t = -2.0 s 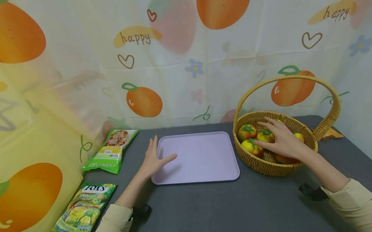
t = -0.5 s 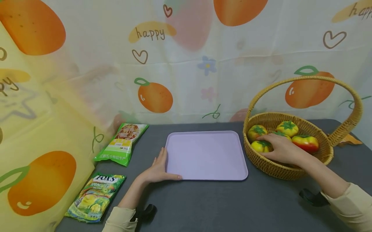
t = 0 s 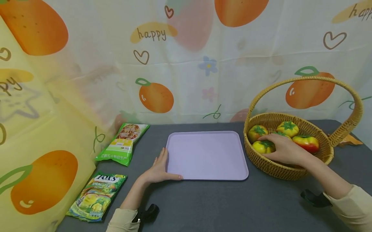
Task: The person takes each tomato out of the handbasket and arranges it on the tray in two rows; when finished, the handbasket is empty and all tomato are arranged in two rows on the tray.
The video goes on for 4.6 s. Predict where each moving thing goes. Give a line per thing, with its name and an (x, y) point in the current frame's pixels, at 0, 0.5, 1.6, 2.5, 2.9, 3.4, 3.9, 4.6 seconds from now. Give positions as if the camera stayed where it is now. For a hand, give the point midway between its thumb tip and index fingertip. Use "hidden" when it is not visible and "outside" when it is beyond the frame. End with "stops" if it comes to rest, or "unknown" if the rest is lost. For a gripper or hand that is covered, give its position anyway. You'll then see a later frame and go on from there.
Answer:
yellow-red tomato with green stem: (263, 148) (266, 141) (236, 136) (205, 140) (195, 139) (184, 139) (180, 137) (179, 138)
right hand: (255, 148) (258, 140) (229, 135) (198, 139) (190, 139) (178, 138) (175, 136) (174, 136)

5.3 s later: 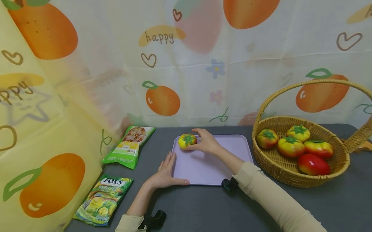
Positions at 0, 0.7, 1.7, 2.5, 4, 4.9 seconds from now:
right hand: (186, 139) (205, 140) (258, 139) (263, 133) (261, 138) (263, 134)

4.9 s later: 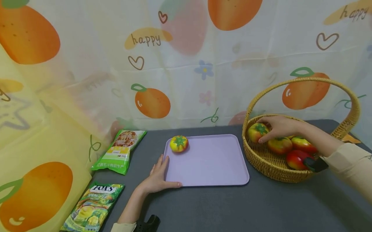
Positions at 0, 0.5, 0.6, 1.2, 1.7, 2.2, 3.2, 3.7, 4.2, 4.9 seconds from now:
red-yellow tomato with green stem: (258, 133) (263, 133) (263, 133) (240, 141) (219, 141) (213, 140) (202, 142) stops
right hand: (253, 133) (259, 132) (259, 133) (236, 139) (215, 140) (209, 139) (198, 141) (197, 141) (199, 140) (209, 136)

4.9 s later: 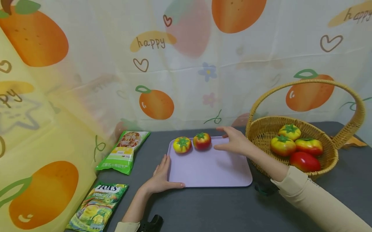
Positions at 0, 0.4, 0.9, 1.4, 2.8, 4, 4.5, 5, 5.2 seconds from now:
yellow-red tomato with green stem: (283, 146) (283, 146) (283, 146) (283, 146) (281, 144) (273, 146) (270, 145) (267, 143) (265, 143)
right hand: (212, 137) (223, 135) (242, 137) (256, 137) (271, 141) (263, 145) (260, 143) (256, 141) (255, 140)

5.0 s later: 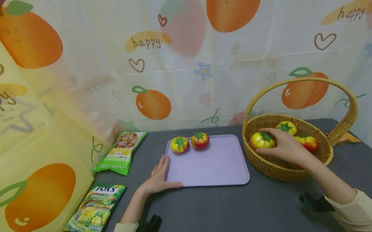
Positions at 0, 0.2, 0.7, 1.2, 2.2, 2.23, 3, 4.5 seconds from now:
yellow-red tomato with green stem: (263, 142) (261, 141) (254, 141) (240, 144) (224, 148) (224, 148) (220, 144) (218, 141)
right hand: (253, 140) (251, 139) (244, 139) (231, 142) (216, 146) (215, 146) (213, 142) (213, 137)

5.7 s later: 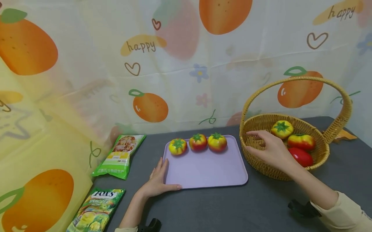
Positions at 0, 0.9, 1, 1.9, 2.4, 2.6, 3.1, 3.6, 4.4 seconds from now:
yellow-red tomato with green stem: (282, 130) (282, 130) (282, 130) (281, 130) (280, 130) (280, 130) (275, 132) (270, 135) (260, 137)
right hand: (243, 141) (272, 131) (273, 131) (274, 129) (275, 130) (274, 130) (269, 132) (265, 135) (255, 138)

